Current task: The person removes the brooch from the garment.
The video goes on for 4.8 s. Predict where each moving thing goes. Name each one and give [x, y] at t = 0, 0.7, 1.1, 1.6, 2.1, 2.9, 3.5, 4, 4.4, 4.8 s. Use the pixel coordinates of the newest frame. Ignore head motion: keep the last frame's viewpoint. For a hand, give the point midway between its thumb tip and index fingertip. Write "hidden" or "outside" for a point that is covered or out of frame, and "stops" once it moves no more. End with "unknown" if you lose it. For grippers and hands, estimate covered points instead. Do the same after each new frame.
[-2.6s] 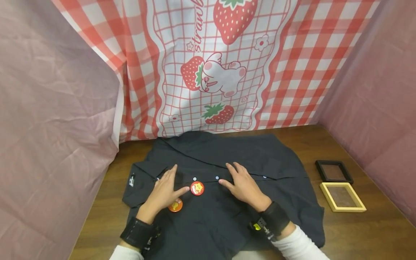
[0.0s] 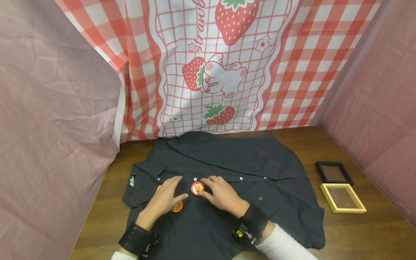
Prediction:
left hand: [189, 185] [193, 188] [194, 187] [195, 187] [195, 189] [195, 190] stops

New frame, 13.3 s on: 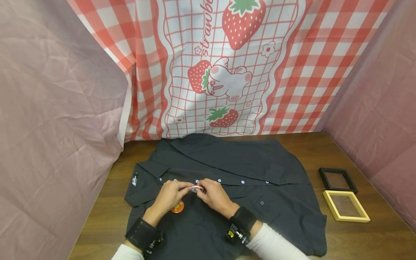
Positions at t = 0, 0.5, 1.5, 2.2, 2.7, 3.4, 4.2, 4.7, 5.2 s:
red round badge with yellow star: [196, 188] [196, 188] [195, 188] [196, 189] [197, 190] [198, 188] [200, 187] [203, 187] [207, 183]

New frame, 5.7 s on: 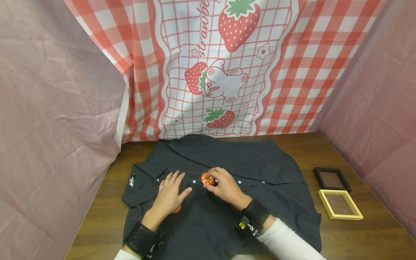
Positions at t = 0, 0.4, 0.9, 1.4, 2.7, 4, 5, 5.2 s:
red round badge with yellow star: [207, 179] [213, 177] [225, 176] [234, 177] [266, 175] [309, 171] [324, 172] [326, 172]
right hand: [208, 182] [214, 180] [226, 178] [233, 179] [266, 176] [307, 170] [322, 171] [324, 172]

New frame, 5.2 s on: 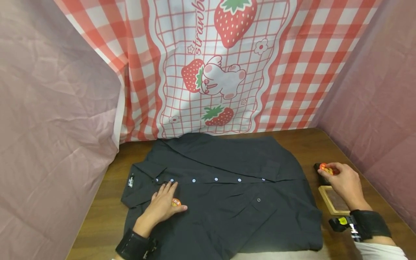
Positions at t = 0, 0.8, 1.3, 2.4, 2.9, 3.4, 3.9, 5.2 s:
right hand: [324, 168] [332, 170] [332, 171] [331, 173] [333, 175] [333, 176] [333, 175] [322, 162]

